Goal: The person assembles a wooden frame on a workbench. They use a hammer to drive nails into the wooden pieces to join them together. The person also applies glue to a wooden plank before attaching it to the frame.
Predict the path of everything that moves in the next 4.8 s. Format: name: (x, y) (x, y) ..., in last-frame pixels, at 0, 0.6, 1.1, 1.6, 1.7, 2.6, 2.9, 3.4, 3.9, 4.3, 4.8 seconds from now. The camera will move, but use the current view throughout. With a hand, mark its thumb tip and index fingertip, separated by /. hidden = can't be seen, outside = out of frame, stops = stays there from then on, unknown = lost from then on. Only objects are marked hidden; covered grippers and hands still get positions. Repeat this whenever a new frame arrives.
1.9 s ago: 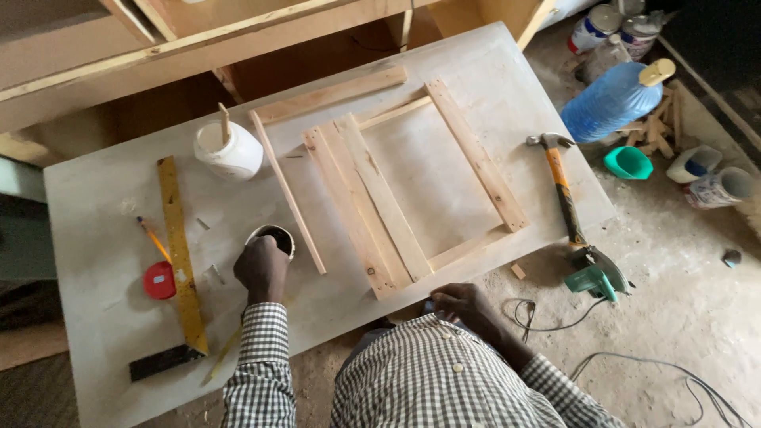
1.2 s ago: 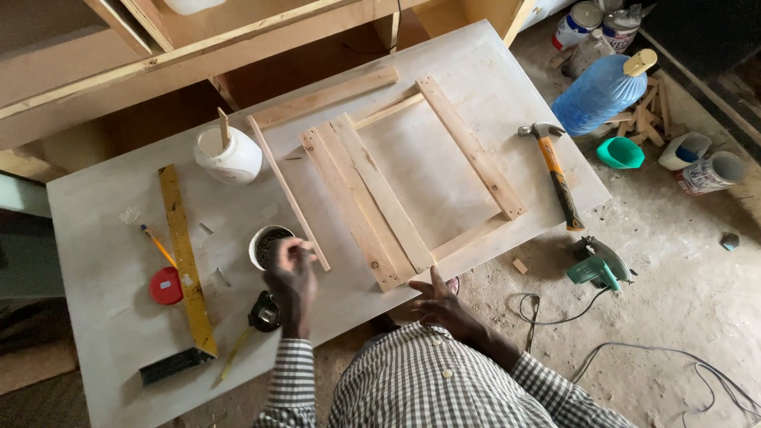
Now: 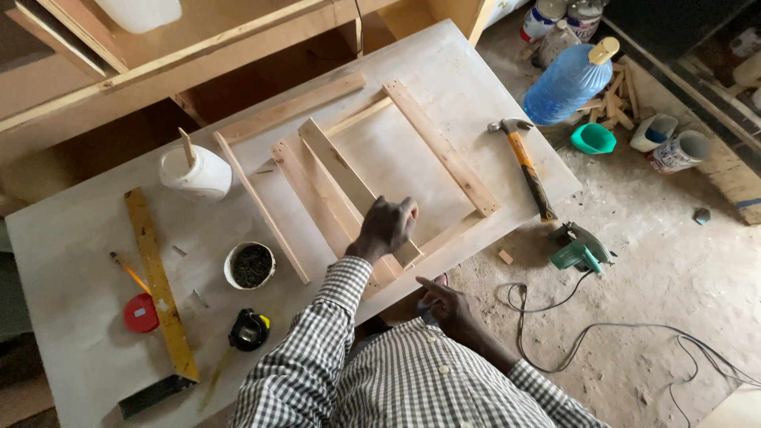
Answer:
claw hammer with orange and black handle: (527, 165) (527, 165) (527, 165) (527, 165) (527, 165) (515, 269) (469, 309) (454, 300) (447, 298) (453, 292) (462, 281)
small metal nail: hidden hidden hidden (390, 226) (377, 238) (400, 258) (403, 259) (405, 256) (404, 255) hidden hidden
left hand: (413, 219)/(411, 219) (408, 221)/(407, 222) (412, 233)/(409, 231) (390, 224)/(387, 220) (378, 238)/(377, 237) (406, 258)/(406, 259) (409, 261)/(408, 261) (410, 259)/(408, 256) (410, 259)/(405, 258) (407, 279)/(409, 246) (403, 277)/(400, 231)
right hand: (437, 314)/(418, 279) (432, 292)/(416, 260) (460, 307)/(450, 271) (523, 235)/(506, 222) (541, 218)/(526, 213) (494, 279)/(498, 267) (457, 319)/(459, 309) (446, 317)/(445, 292) (448, 318)/(444, 281) (448, 314)/(451, 277) (454, 306)/(463, 274)

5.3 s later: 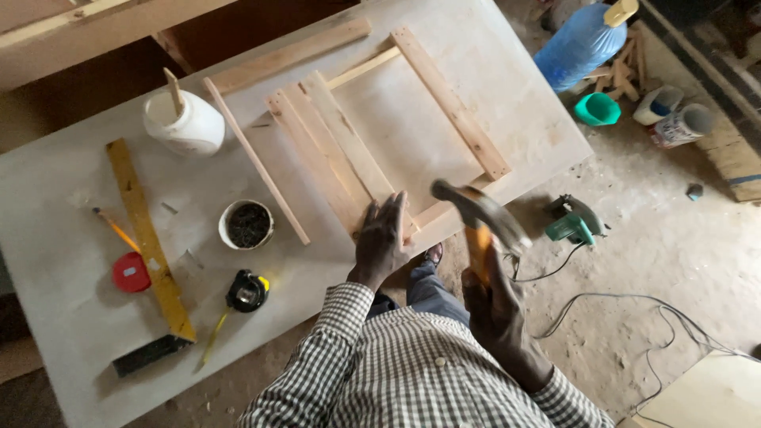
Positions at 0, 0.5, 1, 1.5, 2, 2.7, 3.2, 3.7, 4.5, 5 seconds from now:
claw hammer with orange and black handle: (482, 262) (451, 260) (464, 259) (486, 276) (498, 279) (503, 287) (489, 278) (483, 266) (413, 159) (407, 127)
small metal nail: hidden hidden hidden hidden (248, 233) (414, 249) (407, 237) (408, 233) hidden hidden
left hand: (409, 239)/(405, 190) (407, 241)/(399, 189) (391, 237)/(376, 191) (240, 230)/(242, 226) (251, 232)/(245, 230) (407, 244)/(409, 242) (403, 236)/(406, 236) (405, 236)/(405, 234) (323, 160)/(326, 156) (328, 148)/(331, 147)
right hand: (469, 280)/(485, 245) (450, 274)/(455, 246) (461, 276)/(467, 242) (478, 287)/(484, 264) (490, 296)/(491, 274) (493, 304)/(491, 280) (478, 298)/(477, 277) (466, 281)/(463, 254) (409, 143)/(404, 140) (400, 125)/(396, 121)

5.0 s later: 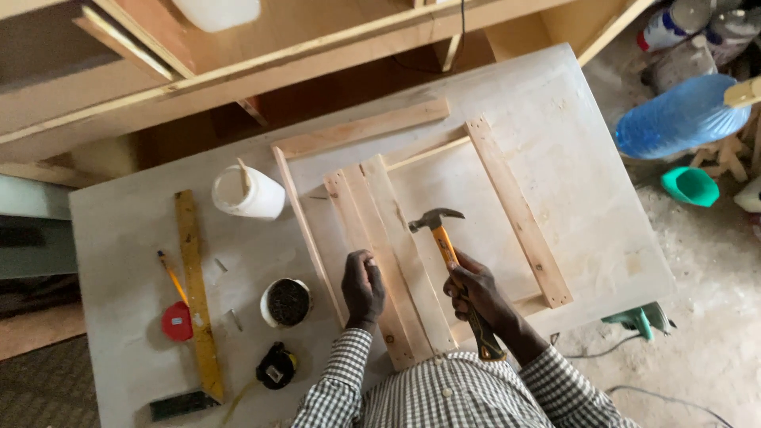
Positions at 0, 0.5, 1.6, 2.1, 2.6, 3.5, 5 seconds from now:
claw hammer with orange and black handle: (457, 275) (472, 272) (404, 188) (444, 205) (469, 274) (417, 198) (409, 179)
left hand: (370, 261)/(373, 257) (369, 208)/(372, 209) (367, 158)/(369, 154) (336, 164)/(324, 134) (400, 200)/(321, 187) (397, 202)/(322, 187) (394, 200)/(322, 183)
right hand: (450, 262)/(448, 245) (463, 259)/(460, 238) (396, 192)/(394, 153) (436, 218)/(443, 184) (462, 274)/(467, 247) (411, 206)/(412, 168) (402, 193)/(406, 153)

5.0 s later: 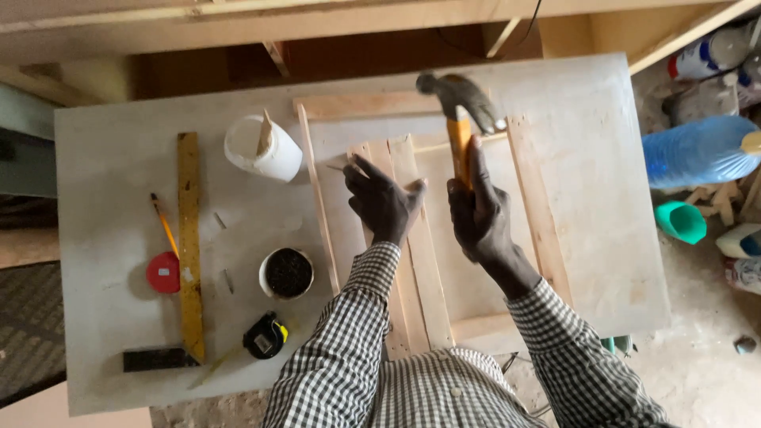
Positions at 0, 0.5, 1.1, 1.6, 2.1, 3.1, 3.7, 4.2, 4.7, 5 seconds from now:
claw hammer with orange and black handle: (465, 169) (470, 216) (457, 169) (440, 171) (498, 219) (521, 326) (522, 322) (519, 316) (516, 317) (505, 306)
small metal nail: hidden hidden hidden hidden hidden hidden hidden (282, 276) (331, 259) (365, 151)
left hand: (424, 184)/(354, 152) (421, 158)/(342, 145) (418, 155)/(343, 141) (419, 154)/(342, 141) (411, 155)/(367, 127) (299, 280)/(297, 270) (293, 281)/(289, 270) (277, 276)/(279, 259) (329, 254)/(335, 251) (374, 149)/(373, 149)
right hand: (453, 182)/(470, 139) (463, 225)/(474, 191) (451, 185)/(449, 156) (441, 183)/(432, 153) (484, 231)/(502, 199) (509, 324)/(529, 298) (508, 319)/(532, 292) (504, 315)/(525, 290) (500, 314)/(524, 284) (492, 308)/(515, 277)

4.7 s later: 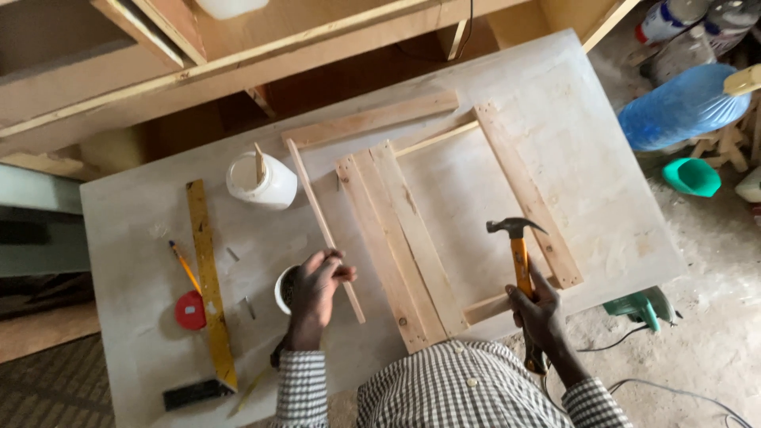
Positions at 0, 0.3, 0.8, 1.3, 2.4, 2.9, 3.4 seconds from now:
claw hammer with orange and black handle: (524, 287) (509, 277) (434, 194) (409, 159) (426, 181) (522, 277) (524, 280)
small metal nail: (339, 264) (348, 158) (371, 149) (371, 149) hidden hidden hidden
left hand: (335, 259)/(341, 256) (355, 155)/(355, 156) (366, 151)/(372, 148) (366, 152)/(371, 147) (354, 157)/(349, 127) (320, 268)/(326, 265) (245, 313)/(243, 312)
right hand: (508, 287)/(526, 254) (497, 281)/(514, 248) (428, 205)/(428, 176) (406, 175)/(403, 135) (427, 188)/(420, 165) (507, 280)/(518, 265) (506, 284)/(515, 271)

